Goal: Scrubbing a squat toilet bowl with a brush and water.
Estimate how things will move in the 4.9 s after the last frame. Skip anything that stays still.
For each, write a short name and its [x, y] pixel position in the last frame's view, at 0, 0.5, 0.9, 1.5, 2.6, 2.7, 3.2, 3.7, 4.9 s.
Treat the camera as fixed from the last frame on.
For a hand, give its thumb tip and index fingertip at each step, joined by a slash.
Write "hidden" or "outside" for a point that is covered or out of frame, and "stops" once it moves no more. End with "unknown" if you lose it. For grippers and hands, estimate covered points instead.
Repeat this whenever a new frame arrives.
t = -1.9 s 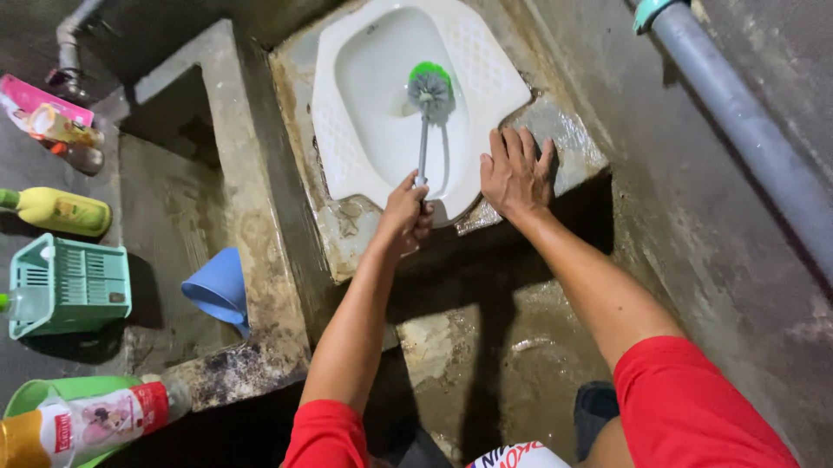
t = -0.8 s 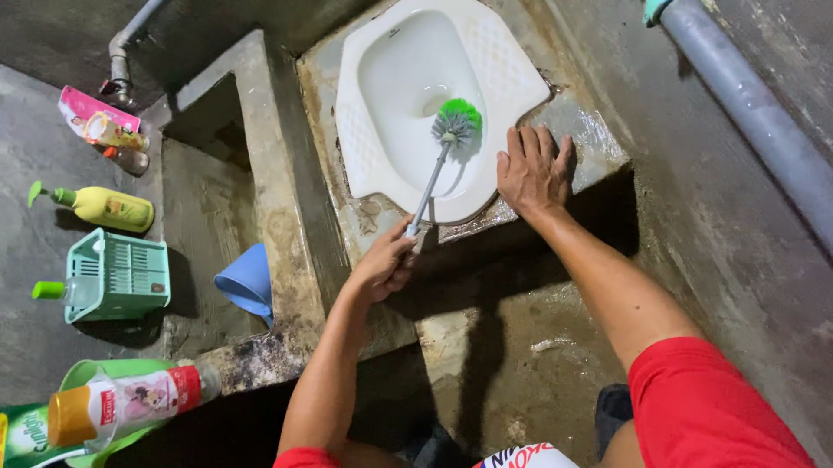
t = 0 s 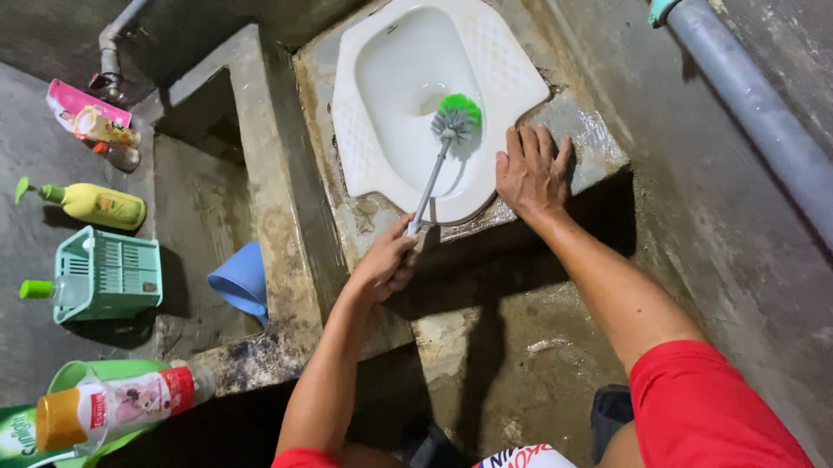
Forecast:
grey and green toilet brush: [440, 159] [441, 124] [439, 146] [438, 159] [439, 133] [439, 124] [438, 151] [438, 136] [437, 150]
left hand: [414, 239]/[419, 211] [438, 191]/[433, 168] [408, 225]/[413, 203] [408, 239]/[412, 213] [434, 202]/[433, 180] [439, 188]/[437, 166] [420, 229]/[421, 203] [433, 204]/[427, 180] [413, 230]/[418, 205]

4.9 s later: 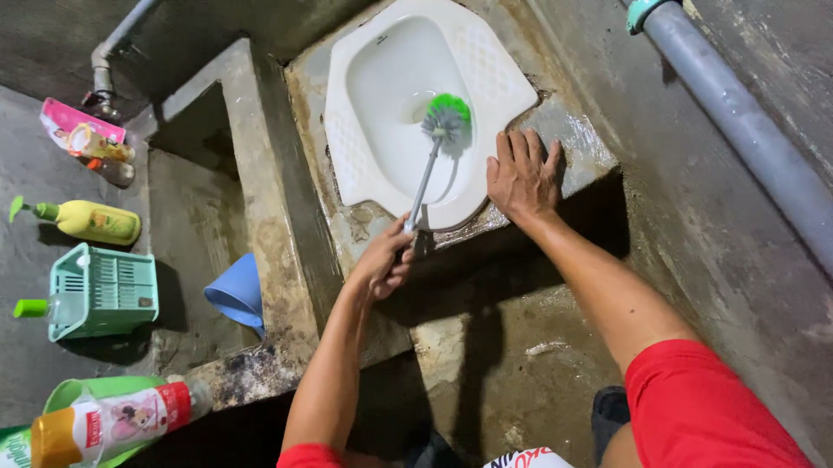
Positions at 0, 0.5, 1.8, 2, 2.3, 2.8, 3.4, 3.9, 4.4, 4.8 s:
grey and green toilet brush: [432, 157] [426, 169] [417, 171] [426, 174] [424, 177] [414, 184] [406, 151] [407, 141] [417, 163] [406, 144]
left hand: [410, 238]/[414, 212] [411, 238]/[414, 214] [426, 209]/[436, 211] [438, 214]/[442, 214] [455, 206]/[461, 212] [394, 220]/[381, 198] [393, 221]/[364, 194] [387, 216]/[356, 193] stops
right hand: [489, 164]/[502, 135] [490, 165]/[502, 135] [491, 162]/[500, 135] [478, 169]/[485, 143] [442, 241]/[438, 225] [462, 225]/[452, 196] [460, 185]/[450, 160] [451, 179]/[446, 156] [481, 200]/[466, 172] [454, 185]/[441, 159]

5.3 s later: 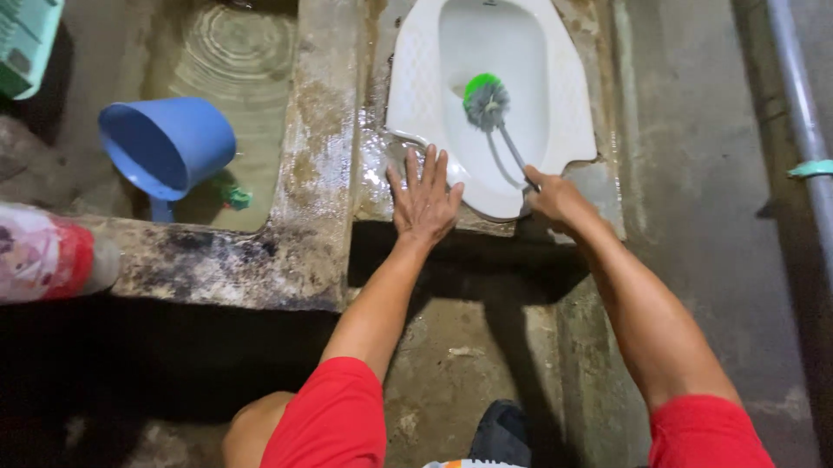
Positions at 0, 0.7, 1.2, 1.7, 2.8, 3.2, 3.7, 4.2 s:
grey and green toilet brush: [505, 135] [504, 145] [516, 171] [500, 140] [501, 165] [491, 141] [488, 135] [495, 162]
right hand: [533, 196]/[529, 166] [533, 208]/[525, 175] [562, 244]/[551, 211] [529, 204]/[523, 172] [552, 245]/[539, 205] [527, 208]/[517, 173] [514, 202]/[508, 169] [547, 248]/[532, 208]

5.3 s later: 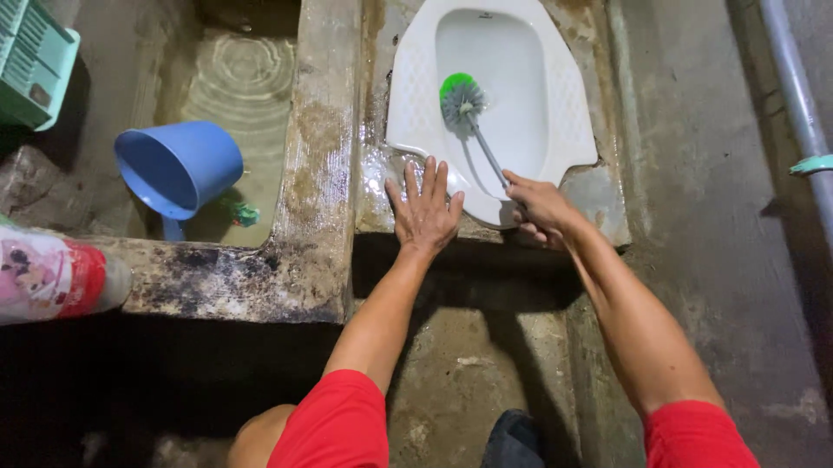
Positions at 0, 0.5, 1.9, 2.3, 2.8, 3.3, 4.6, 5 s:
grey and green toilet brush: [479, 135] [487, 131] [499, 152] [499, 167] [490, 139] [507, 167] [522, 182] [501, 142]
right hand: [512, 192]/[506, 171] [522, 192]/[516, 173] [536, 208]/[528, 189] [544, 227]/[534, 203] [514, 189]/[511, 169] [551, 226]/[541, 204] [575, 241]/[564, 216] [524, 194]/[521, 172]

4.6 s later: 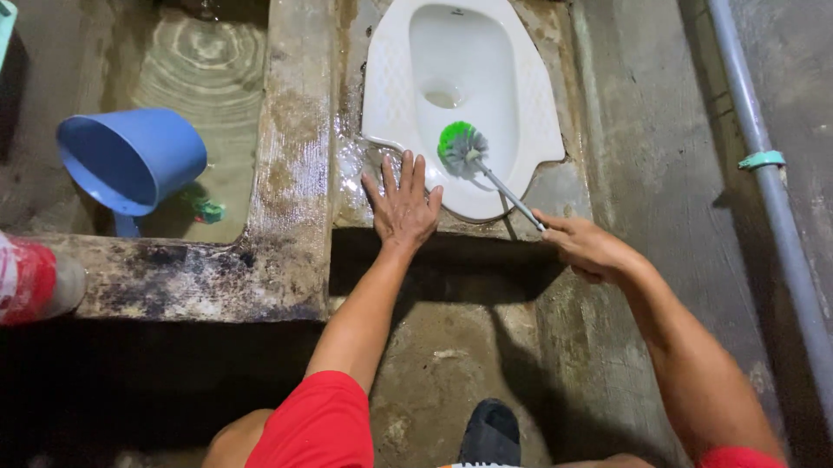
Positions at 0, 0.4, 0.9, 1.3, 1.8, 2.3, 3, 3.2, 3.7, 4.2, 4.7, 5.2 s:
grey and green toilet brush: [492, 177] [471, 138] [482, 157] [481, 163] [475, 136] [493, 162] [512, 173] [514, 141] [470, 89] [514, 120] [530, 175] [527, 147]
right hand: [544, 234]/[532, 210] [494, 188]/[491, 167] [519, 214]/[508, 192] [528, 216]/[517, 191] [500, 187]/[496, 167] [533, 211]/[528, 190] [565, 220]/[554, 203] [552, 189]/[543, 171] [490, 128]/[486, 119] [542, 162]/[537, 148] [578, 220]/[569, 202] [568, 191]/[561, 174]

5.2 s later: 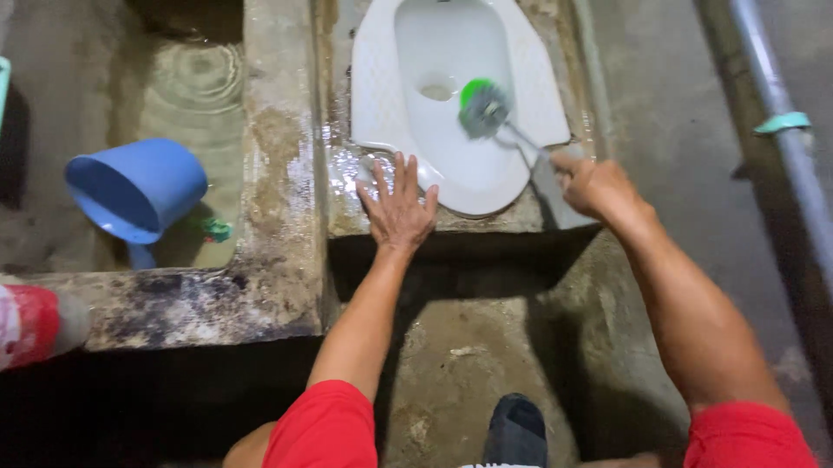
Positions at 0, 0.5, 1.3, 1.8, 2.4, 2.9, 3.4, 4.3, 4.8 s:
grey and green toilet brush: [515, 133] [489, 121] [479, 134] [494, 161] [499, 179] [471, 141] [473, 147] [453, 133] [461, 151]
right hand: [563, 175]/[555, 157] [520, 170]/[519, 150] [505, 180]/[504, 156] [540, 212]/[535, 191] [561, 230]/[550, 206] [507, 190]/[504, 168] [514, 202]/[506, 179] [480, 186]/[480, 162] [512, 210]/[502, 188]

